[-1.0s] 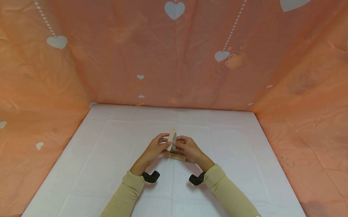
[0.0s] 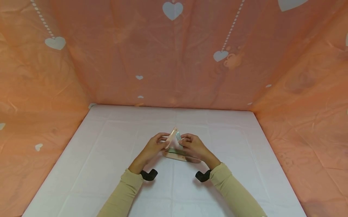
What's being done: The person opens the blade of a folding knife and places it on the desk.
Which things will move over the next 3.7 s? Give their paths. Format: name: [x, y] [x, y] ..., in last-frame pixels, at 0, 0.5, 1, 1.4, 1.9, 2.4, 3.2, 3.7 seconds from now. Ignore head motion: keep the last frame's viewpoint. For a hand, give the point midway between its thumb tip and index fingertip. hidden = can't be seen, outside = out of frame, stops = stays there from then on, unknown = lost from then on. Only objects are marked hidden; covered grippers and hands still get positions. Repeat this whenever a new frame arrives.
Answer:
folding knife with pale pink handle: [173, 134] [177, 134] [180, 136] [181, 138] [182, 141] [182, 142] stops
right hand: [177, 141] [183, 140] [187, 142] [189, 144] stops

